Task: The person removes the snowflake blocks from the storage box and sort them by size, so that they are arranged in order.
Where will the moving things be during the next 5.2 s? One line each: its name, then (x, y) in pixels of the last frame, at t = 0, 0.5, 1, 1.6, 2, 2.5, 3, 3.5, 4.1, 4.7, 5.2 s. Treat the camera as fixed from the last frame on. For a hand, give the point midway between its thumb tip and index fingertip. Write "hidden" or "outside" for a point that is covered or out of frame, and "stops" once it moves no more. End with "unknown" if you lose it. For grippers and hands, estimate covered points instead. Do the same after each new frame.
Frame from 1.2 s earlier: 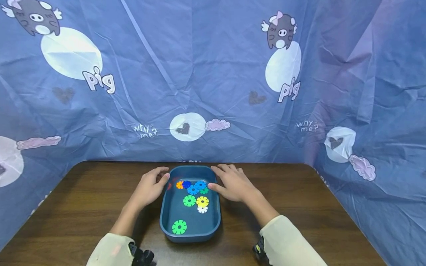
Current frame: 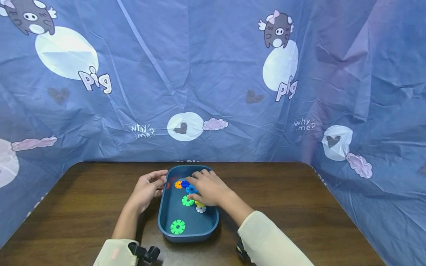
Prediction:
large green snowflake block: (188, 200) (188, 200) (187, 200) (186, 200) (185, 201) (184, 200) (184, 200) (183, 199) (194, 180) (218, 167) (229, 172)
right hand: (186, 185) (183, 192) (183, 197) (183, 199) (184, 199) (183, 199) (182, 197) (181, 192) (192, 174) (216, 161) (228, 167)

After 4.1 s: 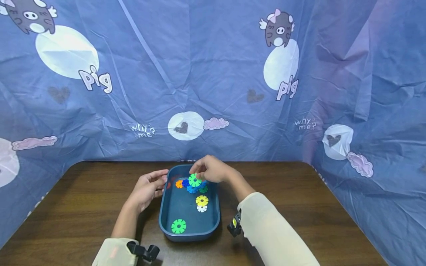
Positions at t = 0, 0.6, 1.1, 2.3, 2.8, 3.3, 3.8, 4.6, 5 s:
large green snowflake block: (195, 180) (219, 166) (230, 172) (228, 175) stops
light blue snowflake block: (192, 189) (192, 189) (192, 189) (192, 189) (192, 189) (192, 189) (192, 189) (185, 194) (183, 195)
right hand: (193, 174) (217, 161) (229, 166) (229, 166) (211, 163) (192, 170) (184, 182) (177, 198) (177, 194)

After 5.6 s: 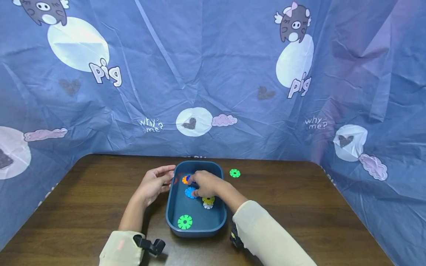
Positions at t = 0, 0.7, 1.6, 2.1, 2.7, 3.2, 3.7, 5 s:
light blue snowflake block: hidden (192, 192) (189, 194) (192, 181) (214, 165) (240, 159) (252, 168) (245, 174)
right hand: (188, 187) (187, 191) (187, 188) (191, 175) (213, 159) (238, 155) (251, 164) (245, 169)

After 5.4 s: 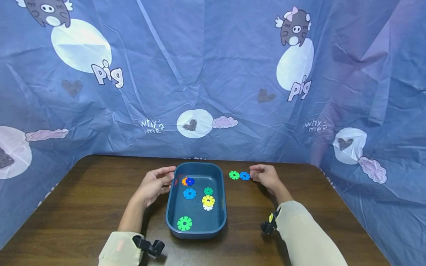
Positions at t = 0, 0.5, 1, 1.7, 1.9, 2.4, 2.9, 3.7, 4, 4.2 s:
right hand: (247, 170) (236, 161) (214, 162) (189, 182) (188, 186) (187, 191) (187, 192) (187, 188) (186, 184) (187, 181)

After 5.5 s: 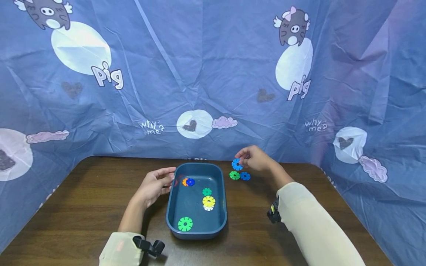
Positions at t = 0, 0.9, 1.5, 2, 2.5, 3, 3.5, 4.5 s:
light blue snowflake block: (238, 164) (256, 174) stops
right hand: (235, 160) (255, 169) (256, 170) (255, 172) (257, 170) (248, 166) (226, 167) (190, 201)

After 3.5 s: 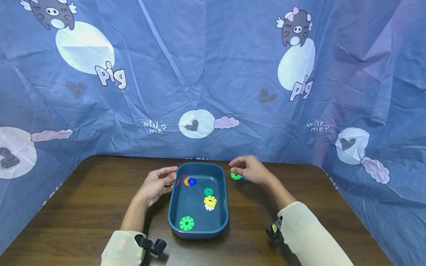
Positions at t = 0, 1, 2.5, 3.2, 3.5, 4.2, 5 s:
large green snowflake block: (186, 223) (186, 223) (190, 212) (189, 211) (190, 205) (209, 182) (246, 163)
right hand: (228, 167) (191, 201) (187, 209) (186, 204) (187, 198) (206, 175) (243, 158)

